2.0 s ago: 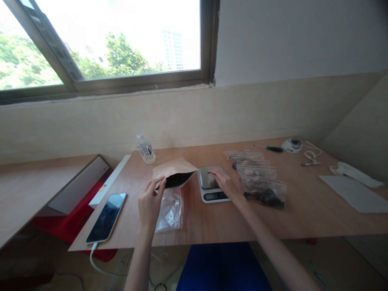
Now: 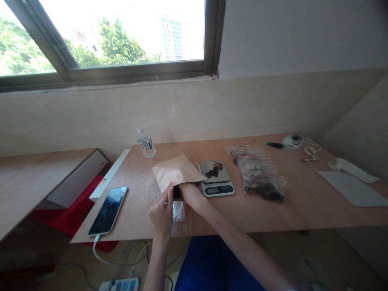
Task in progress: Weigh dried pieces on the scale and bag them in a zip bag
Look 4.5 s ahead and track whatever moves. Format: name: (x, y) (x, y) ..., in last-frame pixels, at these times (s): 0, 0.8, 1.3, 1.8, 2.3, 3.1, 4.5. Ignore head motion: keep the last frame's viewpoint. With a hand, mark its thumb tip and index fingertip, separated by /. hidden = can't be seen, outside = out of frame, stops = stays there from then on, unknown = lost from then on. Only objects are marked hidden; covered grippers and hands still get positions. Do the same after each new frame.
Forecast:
left hand: (171, 192)/(172, 184) (170, 185)/(170, 182) (172, 186)/(173, 180) (178, 196)/(178, 187) (176, 191)/(176, 184) (175, 185)/(175, 180) (170, 179)/(169, 178)
right hand: (172, 184)/(167, 180) (224, 174)/(220, 173) (203, 196)/(189, 197) unknown

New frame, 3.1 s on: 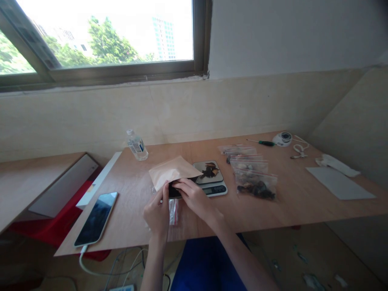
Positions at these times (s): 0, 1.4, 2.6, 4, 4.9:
left hand: (167, 188)/(167, 183) (161, 183)/(161, 181) (162, 184)/(162, 180) (162, 183)/(162, 180) (168, 187)/(169, 187)
right hand: (180, 190)/(169, 186) (211, 174)/(206, 174) (211, 188)/(208, 188) (215, 174)/(213, 171) unknown

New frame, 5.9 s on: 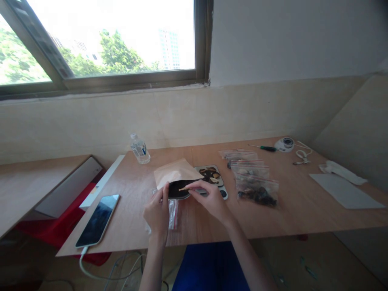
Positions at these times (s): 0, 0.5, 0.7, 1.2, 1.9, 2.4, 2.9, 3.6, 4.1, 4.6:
left hand: (166, 188)/(165, 187) (158, 190)/(158, 188) (158, 190)/(157, 189) (160, 190)/(160, 187) (163, 194)/(163, 188) (160, 191)/(161, 187) (158, 186)/(159, 185) (163, 191)/(164, 185) (167, 194)/(169, 189) (167, 193)/(168, 190)
right hand: (192, 190)/(189, 187) (201, 170)/(198, 170) (201, 171)/(198, 172) (177, 202)/(166, 205) (170, 186)/(167, 179) (176, 194)/(167, 192) (204, 188)/(197, 186) (178, 201)/(171, 198) unknown

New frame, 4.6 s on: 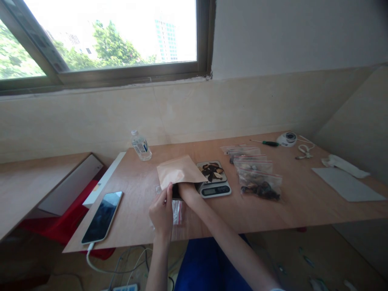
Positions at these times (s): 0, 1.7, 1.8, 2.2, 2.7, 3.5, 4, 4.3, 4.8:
brown kraft paper pouch: (179, 173) (165, 159) stops
clear zip bag with red seal: (177, 213) (177, 213) (177, 213) (177, 213) (177, 213) (173, 193) (182, 190) (186, 189) (184, 179)
single dark dried piece: hidden hidden hidden hidden (210, 169) (242, 202) (243, 197) stops
left hand: (171, 189)/(172, 186) (143, 150)/(140, 150) unknown
right hand: (171, 179)/(166, 171) (221, 180)/(215, 177) (221, 178)/(215, 176) (213, 175)/(207, 172) (209, 174)/(207, 176) (252, 203)/(237, 199) (193, 204)/(191, 193) (193, 197)/(191, 199) (209, 189)/(209, 192)

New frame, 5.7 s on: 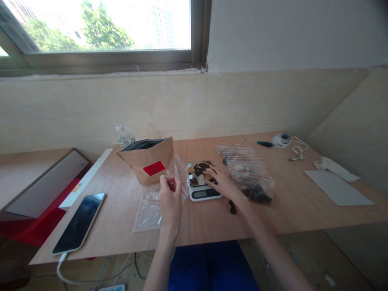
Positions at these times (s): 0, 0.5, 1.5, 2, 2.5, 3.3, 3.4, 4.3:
clear zip bag with red seal: (176, 179) (181, 179) (176, 182) (175, 188) (176, 188) (178, 183) (178, 183) (180, 188)
bunch of brown dried pieces: (201, 172) (202, 173) (188, 178) (197, 173) (199, 174) (183, 179) (184, 177) (183, 196)
left hand: (177, 179)/(176, 183) (180, 182)/(180, 184) (181, 188)/(182, 190) (173, 190)/(173, 193) (174, 190)/(174, 192) (180, 187)/(181, 190) (180, 188)/(181, 190) (176, 189)/(177, 192)
right hand: (206, 181)/(204, 172) (208, 178)/(206, 176) (186, 176)/(182, 171) (191, 182)/(189, 170) (196, 175)/(191, 174) (184, 175)/(181, 176) (183, 177)/(180, 174) (201, 174)/(198, 171)

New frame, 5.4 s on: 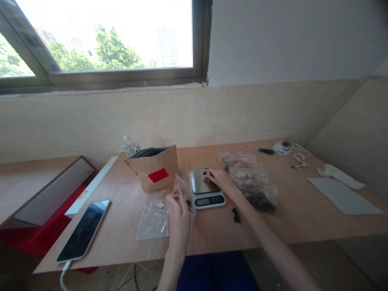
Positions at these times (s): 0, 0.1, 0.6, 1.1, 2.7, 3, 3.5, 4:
clear zip bag with red seal: (184, 196) (184, 195) (187, 195) (185, 197) (191, 201) (198, 209) (202, 212) (202, 210)
bunch of brown dried pieces: (188, 203) (188, 203) (192, 194) (188, 203) (193, 205) (197, 212) (201, 215) (202, 212)
left hand: (180, 195)/(181, 199) (180, 196)/(181, 199) (184, 196)/(185, 200) (180, 196)/(180, 200) (177, 201)/(176, 198) (179, 198)/(183, 198) (184, 198)/(187, 204) (183, 200)/(186, 201)
right hand: (207, 175)/(206, 174) (207, 174)/(206, 173) (189, 177)/(190, 175) (208, 169)/(205, 165) (202, 198)/(195, 196) (215, 199)/(208, 199) (217, 198)/(214, 199) (224, 197)/(219, 197)

